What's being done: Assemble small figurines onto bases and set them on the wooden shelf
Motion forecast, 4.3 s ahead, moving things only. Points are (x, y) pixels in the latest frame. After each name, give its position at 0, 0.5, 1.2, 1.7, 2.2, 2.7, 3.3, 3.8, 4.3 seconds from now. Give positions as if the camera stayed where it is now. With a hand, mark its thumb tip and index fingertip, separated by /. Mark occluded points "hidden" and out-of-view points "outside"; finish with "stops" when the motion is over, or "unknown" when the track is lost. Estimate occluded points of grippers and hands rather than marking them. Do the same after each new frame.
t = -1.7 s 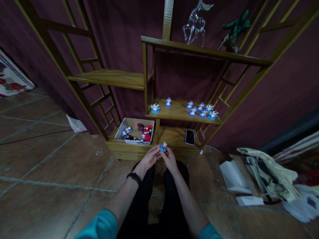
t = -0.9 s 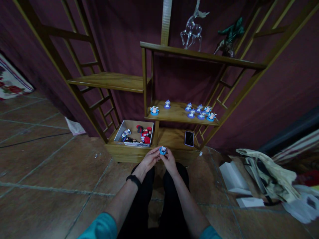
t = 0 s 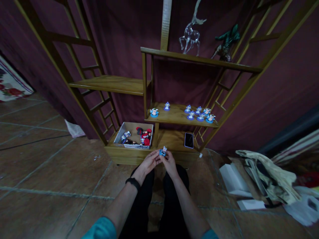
black-and-white figurine on blue base: (163, 152) (164, 152) (163, 154) (167, 151) (170, 110) (156, 103) (154, 106) stops
right hand: (161, 157)/(163, 152) (161, 157)/(163, 151) (161, 159)/(162, 151) (164, 155)/(166, 149) (166, 114)/(169, 108) (153, 106)/(155, 103) (152, 109)/(152, 107) stops

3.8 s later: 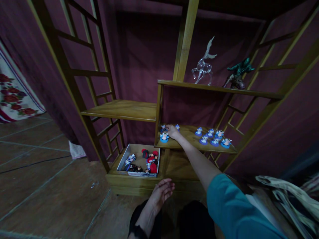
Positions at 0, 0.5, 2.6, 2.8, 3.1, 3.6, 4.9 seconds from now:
left hand: (169, 184)/(170, 180) (170, 184)/(170, 180) (170, 184)/(171, 181) (171, 184)/(171, 181) (170, 185)/(171, 182) (165, 184)/(166, 180) (135, 161)/(135, 157)

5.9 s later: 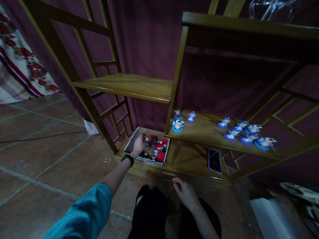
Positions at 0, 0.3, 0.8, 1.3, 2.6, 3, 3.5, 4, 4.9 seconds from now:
small purple-and-white figurine: hidden (170, 176) (178, 180) (181, 178) (193, 186) (192, 184) stops
round purple base: hidden hidden hidden (135, 147) (181, 184) (182, 183) (181, 181) stops
right hand: (176, 184)/(172, 181) (174, 181)/(173, 173) (182, 180)/(181, 175) (182, 180)/(179, 176) (191, 185)/(189, 177) (189, 184)/(188, 176) stops

